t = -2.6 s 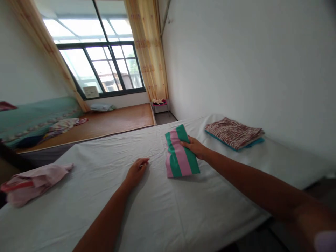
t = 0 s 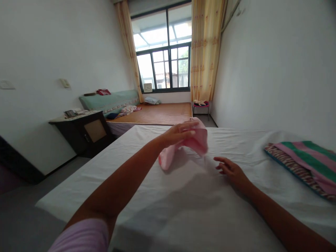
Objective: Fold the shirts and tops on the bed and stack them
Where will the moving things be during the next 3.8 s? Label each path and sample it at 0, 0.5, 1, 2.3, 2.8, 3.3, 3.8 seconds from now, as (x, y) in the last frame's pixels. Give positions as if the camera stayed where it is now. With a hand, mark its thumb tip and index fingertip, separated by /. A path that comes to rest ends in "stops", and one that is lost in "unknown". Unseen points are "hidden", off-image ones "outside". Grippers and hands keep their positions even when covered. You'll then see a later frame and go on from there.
light pink T-shirt with coral collar: (185, 143) (207, 158) (218, 144) (184, 161) (187, 158) (202, 159) (211, 167)
left hand: (177, 127)/(177, 124) (181, 175)/(187, 168) (168, 135)/(169, 135) (176, 136)/(178, 137) (178, 165)/(182, 165) (160, 179)/(170, 176) (167, 185)/(172, 184)
right hand: (220, 165)/(215, 160) (230, 170)/(227, 157) unknown

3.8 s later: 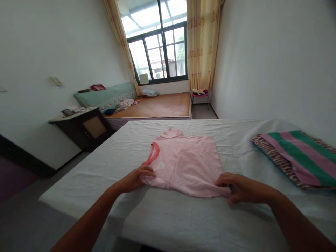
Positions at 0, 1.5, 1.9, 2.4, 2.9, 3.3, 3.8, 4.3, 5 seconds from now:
light pink T-shirt with coral collar: (186, 165) (184, 154) (184, 154) (181, 154) (183, 154) (181, 156) (185, 157) (188, 158) (187, 161)
left hand: (149, 181)/(155, 179) (159, 157)/(161, 155) (157, 157)/(160, 154) (152, 155)/(154, 153) (151, 158)/(157, 156) (165, 164)/(171, 159) (153, 143)/(156, 143) (167, 133)/(169, 132) (156, 158)/(157, 161)
right hand: (228, 200)/(218, 191) (216, 168)/(212, 167) (218, 167)/(216, 166) (212, 180)/(207, 172) (224, 171)/(218, 169) (207, 175)/(198, 167) (216, 149)/(213, 146) (212, 139)/(209, 137) (220, 155)/(215, 156)

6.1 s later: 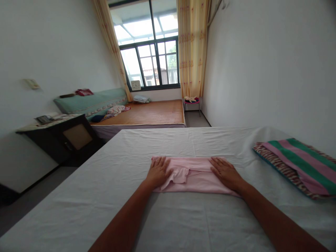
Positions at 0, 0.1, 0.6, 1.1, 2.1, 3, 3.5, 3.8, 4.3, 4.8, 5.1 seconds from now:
light pink T-shirt with coral collar: (194, 176) (194, 176) (196, 174) (193, 175) (182, 175) (203, 175) (187, 182) (188, 176) (190, 178) (192, 177) (224, 162)
left hand: (172, 170)/(169, 160) (168, 168)/(166, 159) (166, 168)/(168, 161) (181, 185)/(187, 180) (168, 168)/(169, 170) (166, 166)/(168, 167) (169, 170)/(172, 170) (189, 199)/(194, 198) (184, 189)/(185, 192) (183, 184)/(184, 188) (178, 176)/(179, 180)
right hand: (212, 169)/(208, 160) (214, 168)/(210, 160) (223, 165)/(225, 156) (222, 167)/(222, 157) (200, 165)/(200, 158) (215, 157)/(211, 146) (184, 168)/(179, 163) (187, 173)/(181, 169) (192, 163)/(190, 156) (197, 180)/(193, 172) (234, 152)/(230, 143)

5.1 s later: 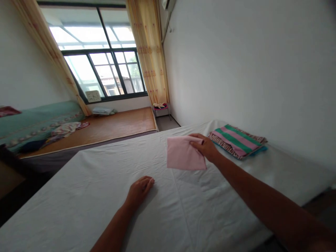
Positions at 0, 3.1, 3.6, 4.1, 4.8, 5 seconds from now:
light pink T-shirt with coral collar: (185, 154) (204, 134) (149, 146) outside outside outside
green and pink striped top: (237, 139) (213, 157) (171, 174) (60, 249) stops
maroon and white patterned top: (227, 146) (204, 147) (154, 158) (100, 221) stops
beige top: hidden (207, 138) (163, 142) (105, 197) stops
turquoise top: (260, 150) (229, 134) (183, 135) (118, 147) (152, 152) (136, 179)
left hand: (153, 181)/(155, 185) (212, 147)/(213, 140) (158, 160)/(162, 148) outside/(7, 194) outside/(16, 219) (54, 212)/(70, 198)
right hand: (190, 144)/(188, 138) (226, 143)/(222, 145) (173, 148)/(169, 143) (144, 119)/(145, 117) (165, 122)/(165, 119) (124, 164)/(122, 161)

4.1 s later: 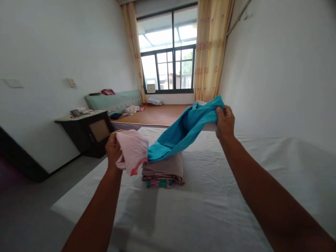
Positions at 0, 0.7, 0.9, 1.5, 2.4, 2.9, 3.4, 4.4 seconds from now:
light pink T-shirt with coral collar: (132, 150) (124, 169) (122, 172) stops
maroon and white patterned top: (164, 178) (164, 178) (164, 178) (164, 178) (162, 167) (154, 139) (150, 140) (160, 134)
beige top: (165, 168) (165, 168) (165, 168) (164, 155) (191, 149) (192, 160) stops
turquoise top: (186, 130) (208, 145) (193, 161) (190, 181) stops
left hand: (125, 139)/(128, 136) (118, 160)/(124, 152) (139, 158)/(146, 153) (142, 158)/(147, 155) (159, 162)/(159, 164) (159, 109)/(161, 109) (159, 103)/(159, 105) (135, 121)/(135, 121)
right hand: (216, 110)/(215, 110) (233, 120)/(233, 116) (183, 145)/(181, 142) (175, 131)/(173, 131) (220, 111)/(220, 110) (189, 139)/(189, 136) unknown

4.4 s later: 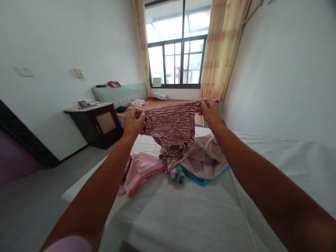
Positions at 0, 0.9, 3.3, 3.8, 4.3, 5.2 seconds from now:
light pink T-shirt with coral collar: (140, 171) (140, 171) (154, 174) (141, 170) (144, 173) (135, 173)
green and pink striped top: (178, 174) (161, 164) (188, 149) (160, 151) (170, 164) (156, 151)
maroon and white patterned top: (173, 130) (195, 150) (180, 138) (146, 127) (145, 145) hidden
beige top: (206, 157) (206, 157) (205, 161) (177, 131) (192, 140) (192, 140)
turquoise top: (202, 181) (202, 181) (202, 180) (183, 153) (185, 152) (179, 147)
left hand: (146, 114)/(146, 114) (142, 155)/(145, 153) (170, 159)/(170, 142) (151, 148)/(153, 142) (166, 147)/(170, 142) (150, 149)/(149, 143)
right hand: (200, 102)/(195, 102) (200, 132)/(195, 128) (198, 139)/(195, 136) (183, 124)/(181, 120) (199, 152)/(195, 150) (182, 160)/(181, 160)

